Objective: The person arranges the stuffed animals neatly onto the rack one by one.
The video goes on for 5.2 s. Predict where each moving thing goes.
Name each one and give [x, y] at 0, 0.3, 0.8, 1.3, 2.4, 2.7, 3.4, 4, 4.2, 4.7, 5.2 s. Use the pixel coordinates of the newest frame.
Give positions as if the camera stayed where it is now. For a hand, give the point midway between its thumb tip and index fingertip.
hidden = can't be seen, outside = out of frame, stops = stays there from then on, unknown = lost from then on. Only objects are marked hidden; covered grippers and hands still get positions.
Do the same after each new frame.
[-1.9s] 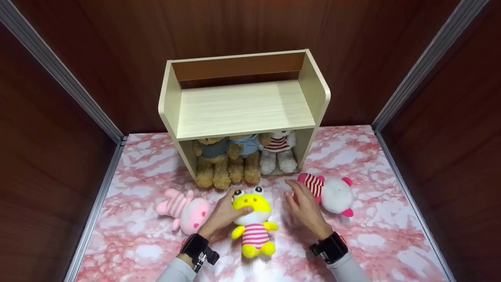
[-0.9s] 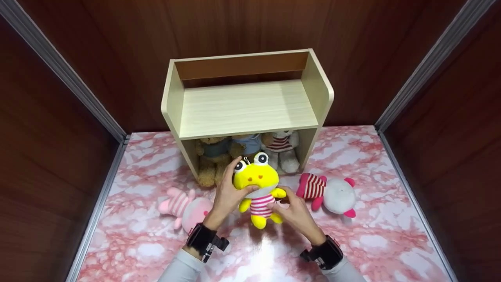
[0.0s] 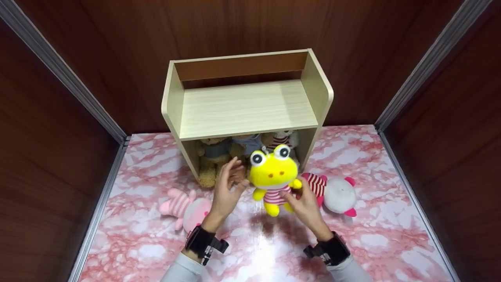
yellow frog plush: [275, 180] [285, 162] [289, 126] [293, 88] [287, 69] stops
left hand: [248, 167] [238, 172] [227, 178] [223, 181] [214, 191] [213, 192] [207, 191] [198, 188] [197, 190] [192, 193] [187, 206]
right hand: [289, 183] [299, 166] [305, 129] [307, 93] [302, 73] [304, 72] [306, 86] [331, 125] [337, 138] [351, 149] [353, 152]

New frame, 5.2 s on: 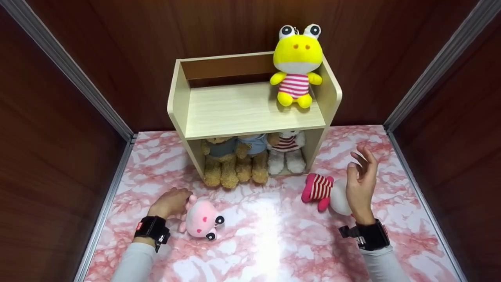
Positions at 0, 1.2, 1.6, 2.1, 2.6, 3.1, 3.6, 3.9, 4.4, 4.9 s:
pink frog plush: [196, 215] [241, 186] [243, 176] [245, 171] [246, 166] [246, 163] [256, 154] [259, 130] [256, 90] [244, 74]
left hand: [192, 205] [238, 186] [244, 181] [248, 177] [248, 172] [248, 172] [233, 176] [231, 182] [229, 187] [227, 189]
right hand: [361, 154] [349, 153] [337, 155] [312, 163] [273, 173] [263, 174] [270, 163] [272, 144] [270, 110] [259, 93]

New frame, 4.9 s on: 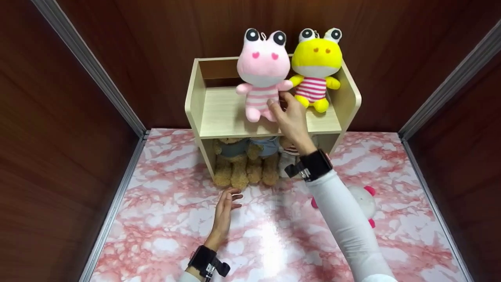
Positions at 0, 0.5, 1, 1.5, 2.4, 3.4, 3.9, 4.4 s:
panda plush with yellow glasses: [352, 202] [352, 202] [352, 202] [352, 202] [352, 202] [352, 202] [349, 200] [344, 195]
right hand: [276, 95] [272, 93] [275, 91] [289, 105] [339, 170] [351, 200] [351, 200] [348, 195]

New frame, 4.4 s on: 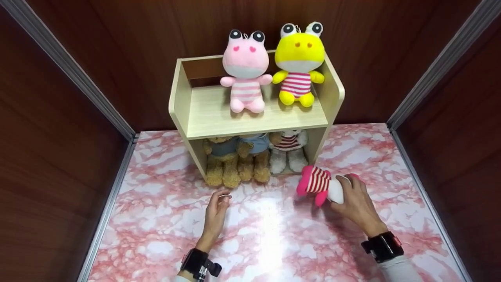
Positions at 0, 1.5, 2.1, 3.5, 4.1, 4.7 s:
panda plush with yellow glasses: [328, 187] [280, 198] [273, 190] [249, 172] [217, 108] [201, 73]
left hand: [232, 192] [276, 195] [264, 190] [253, 177] [217, 122] [200, 91]
right hand: [339, 188] [291, 196] [297, 183] [270, 181] [284, 181] [289, 187]

